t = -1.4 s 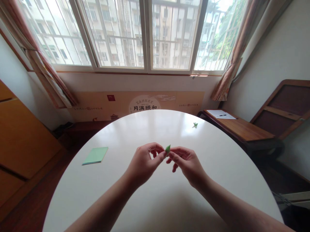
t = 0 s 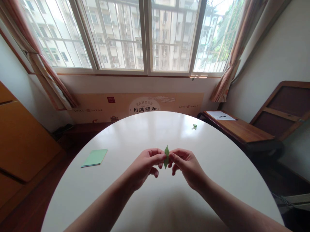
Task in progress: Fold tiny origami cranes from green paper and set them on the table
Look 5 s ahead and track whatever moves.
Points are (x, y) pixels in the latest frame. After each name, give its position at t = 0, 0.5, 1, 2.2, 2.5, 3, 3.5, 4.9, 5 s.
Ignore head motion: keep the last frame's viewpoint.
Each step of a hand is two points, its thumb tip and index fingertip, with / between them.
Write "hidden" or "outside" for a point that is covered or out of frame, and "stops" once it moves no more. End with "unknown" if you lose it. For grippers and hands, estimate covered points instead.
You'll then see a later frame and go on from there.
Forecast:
right hand: (168, 155)/(166, 159) (168, 155)/(166, 159) (169, 156)/(167, 154) (168, 157)/(170, 152) (167, 159)/(168, 159) (168, 158)/(169, 157) (168, 159)/(168, 159) stops

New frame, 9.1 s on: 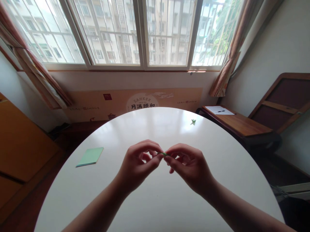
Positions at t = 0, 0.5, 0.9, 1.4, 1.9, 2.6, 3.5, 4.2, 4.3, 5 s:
partly folded green paper crane: (164, 154) (164, 155) (164, 153) (164, 155) (166, 151) (166, 154) (165, 152) (165, 154) (164, 154) (170, 150)
left hand: (163, 155)/(163, 157) (162, 151)/(162, 155) (159, 147)/(162, 153) (162, 153)/(163, 158) (156, 144)/(157, 148) (166, 151)/(165, 153) (164, 153)/(164, 149) (165, 155)/(166, 153) (165, 154)/(165, 152) (165, 157)/(169, 156)
right hand: (165, 160)/(165, 157) (164, 159)/(166, 158) (165, 154)/(165, 157) (164, 157)/(165, 162) (166, 152)/(168, 157) (164, 153)/(162, 153) (165, 152)/(164, 152) (165, 154)/(165, 153) (165, 153)/(165, 153) (168, 153)/(167, 154)

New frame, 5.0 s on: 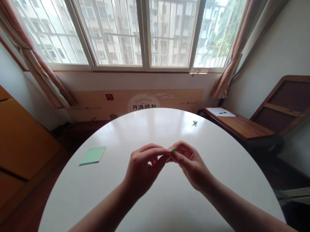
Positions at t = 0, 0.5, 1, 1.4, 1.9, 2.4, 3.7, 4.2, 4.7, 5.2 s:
partly folded green paper crane: (173, 150) (168, 159) (168, 162) (167, 162) (167, 164) (167, 163) (167, 168) (170, 153) stops
left hand: (168, 157)/(172, 156) (168, 155)/(169, 157) (168, 158)/(169, 159) (168, 157)/(168, 159) (169, 157)/(167, 160) (166, 157)/(167, 159) (165, 156)/(165, 161) (171, 159)/(170, 164) (169, 155)/(168, 161) (169, 153)/(166, 153)
right hand: (172, 153)/(170, 153) (167, 160)/(168, 158) (167, 161)/(169, 161) (166, 162)/(168, 161) (165, 162)/(165, 162) (165, 162)/(164, 161) (163, 164)/(163, 167) (170, 152)/(169, 155) (168, 154)/(168, 158) (170, 151)/(168, 156)

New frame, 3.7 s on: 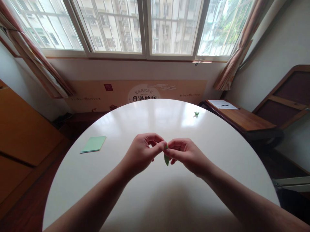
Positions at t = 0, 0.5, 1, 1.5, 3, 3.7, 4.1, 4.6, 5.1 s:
partly folded green paper crane: (167, 155) (170, 141) (168, 142) (169, 140) (166, 138) (166, 140) stops
left hand: (165, 144)/(165, 149) (171, 147)/(170, 152) (169, 143)/(168, 149) (169, 141)/(166, 141) (165, 140)/(167, 142) (165, 142)/(168, 138) (167, 143)/(169, 141) (167, 142)/(165, 141) (168, 143)/(169, 137)
right hand: (162, 152)/(162, 155) (170, 140)/(169, 143) (168, 141)/(168, 146) (170, 139)/(168, 144) (169, 145)/(168, 137) (168, 146)/(167, 141) (168, 143)/(168, 141) (167, 145)/(171, 141) (169, 144)/(170, 141)

